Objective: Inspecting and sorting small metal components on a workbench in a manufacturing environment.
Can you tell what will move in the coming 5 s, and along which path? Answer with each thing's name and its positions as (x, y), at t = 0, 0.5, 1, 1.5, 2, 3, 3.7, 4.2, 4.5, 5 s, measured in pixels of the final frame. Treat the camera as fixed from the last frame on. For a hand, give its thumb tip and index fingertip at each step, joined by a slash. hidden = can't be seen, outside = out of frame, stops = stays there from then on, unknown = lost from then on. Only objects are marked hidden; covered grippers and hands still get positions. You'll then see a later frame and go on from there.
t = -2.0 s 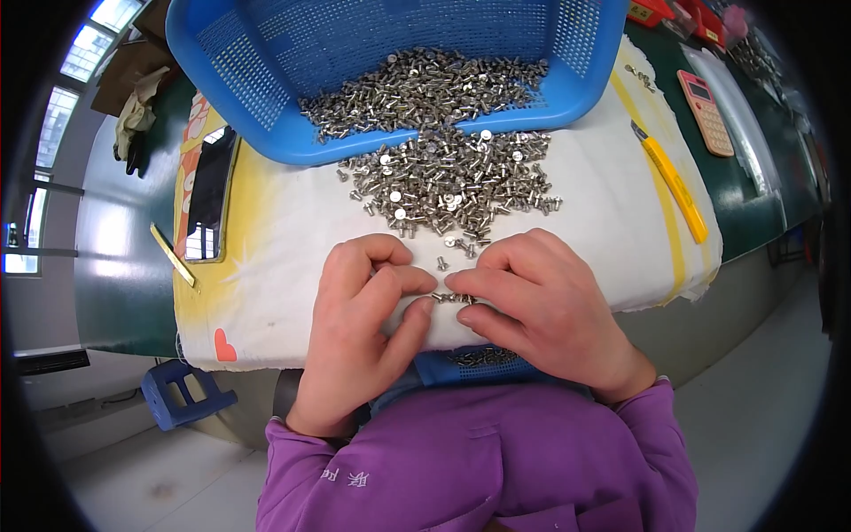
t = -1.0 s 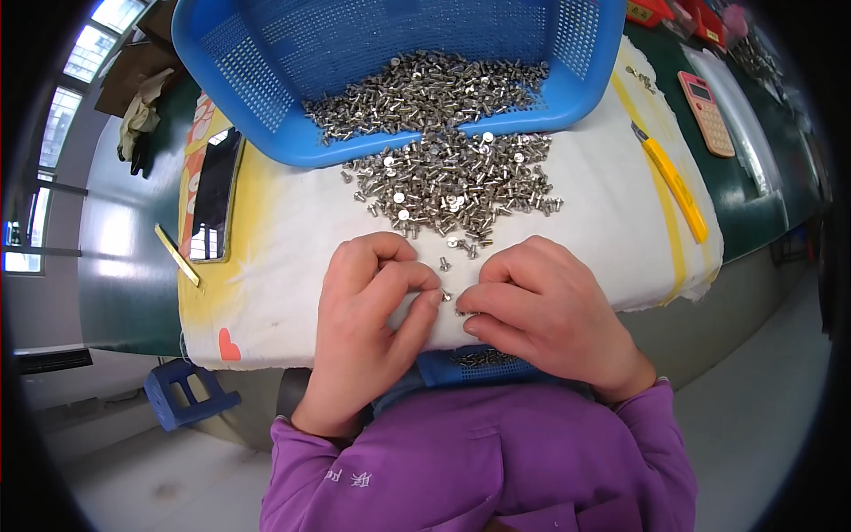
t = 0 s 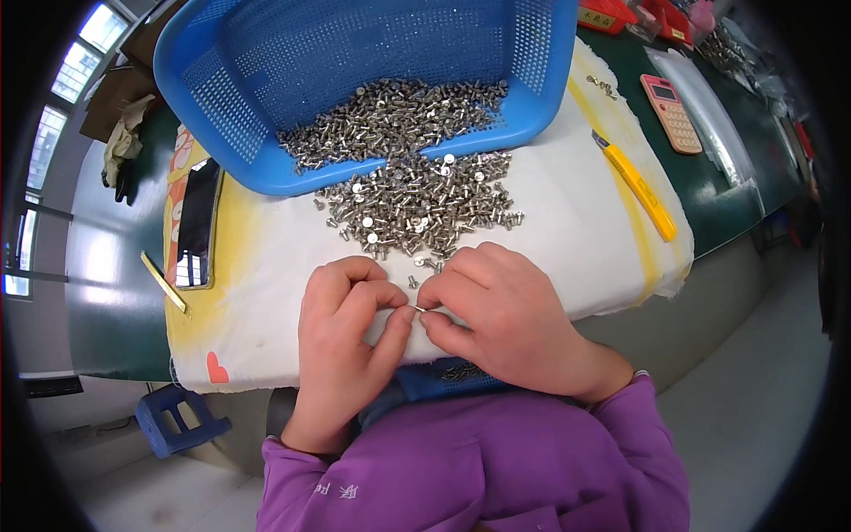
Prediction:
silver screw: (419, 309) (619, 103) hidden hidden hidden hidden hidden hidden hidden hidden
small bunch of silver screws: hidden hidden (434, 256) (442, 272) stops
left hand: (403, 311)/(396, 301) (401, 305)/(393, 296) (413, 305)/(397, 244) (430, 314)/(422, 283) (429, 311)/(426, 291) (424, 319)/(443, 288) (419, 321)/(443, 292) (415, 320)/(436, 296) (415, 315)/(422, 292) (412, 316)/(424, 291)
right hand: (436, 313)/(436, 303) (625, 110)/(628, 102) (484, 266)/(478, 230) (482, 292)/(475, 270) (472, 292)/(464, 276) (494, 286)/(470, 273) (489, 289)/(466, 279) (482, 291)/(464, 276) (478, 299)/(463, 288) (490, 300)/(471, 290)

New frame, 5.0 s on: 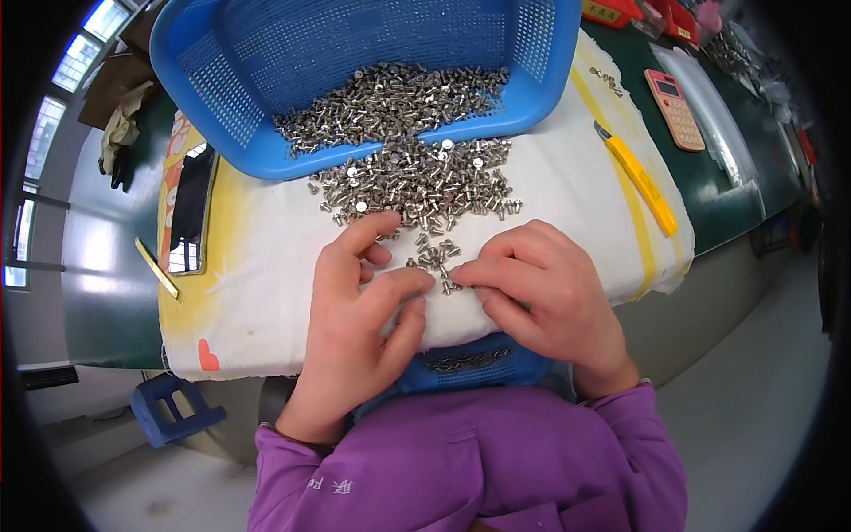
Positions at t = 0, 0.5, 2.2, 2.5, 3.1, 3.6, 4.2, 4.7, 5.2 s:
small bunch of silver screws: (436, 262) (436, 263) (437, 261) (432, 269) (432, 275) (434, 282) (443, 285) (459, 355) hidden
left hand: (407, 304)/(419, 279) (415, 310)/(435, 283) (402, 293)/(409, 272) (402, 291)/(410, 274) (403, 288)/(409, 275) (407, 291)/(416, 279) (409, 292)/(415, 280) (430, 349)/(438, 338) (413, 285)/(407, 251)
right hand: (487, 290)/(468, 279) (501, 303)/(470, 283) (458, 292)/(455, 274) (440, 290)/(444, 269) (456, 282)/(447, 274) (477, 275)/(463, 267) (473, 284)/(455, 272) (480, 335)/(473, 329) (463, 265)/(466, 249)

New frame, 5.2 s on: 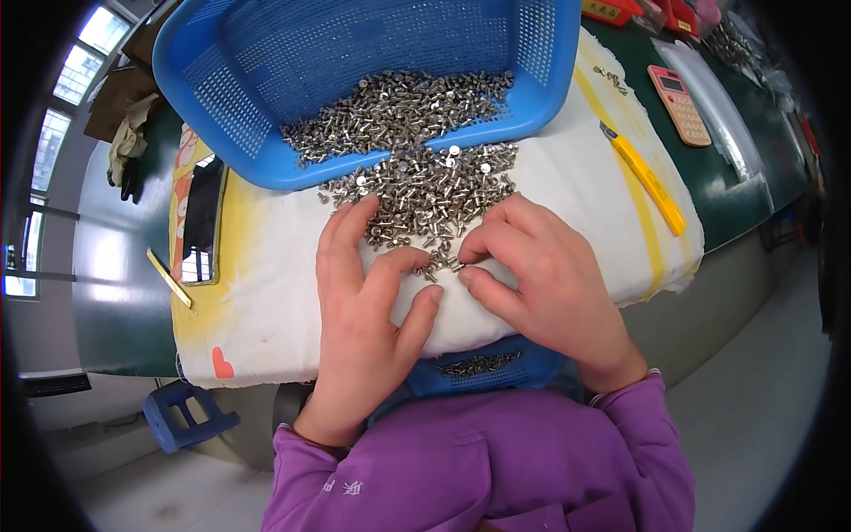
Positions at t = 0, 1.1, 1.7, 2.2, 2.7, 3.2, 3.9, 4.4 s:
left hand: (424, 292)/(417, 258) (403, 285)/(409, 268) (410, 287)/(416, 262) (407, 290)/(412, 271) (400, 292)/(404, 275) stops
right hand: (473, 271)/(475, 255) (480, 272)/(462, 260) (469, 274)/(457, 258) (472, 275)/(453, 258) (473, 279)/(450, 263) (478, 276)/(449, 262) (487, 269)/(464, 264) (476, 275)/(453, 262)

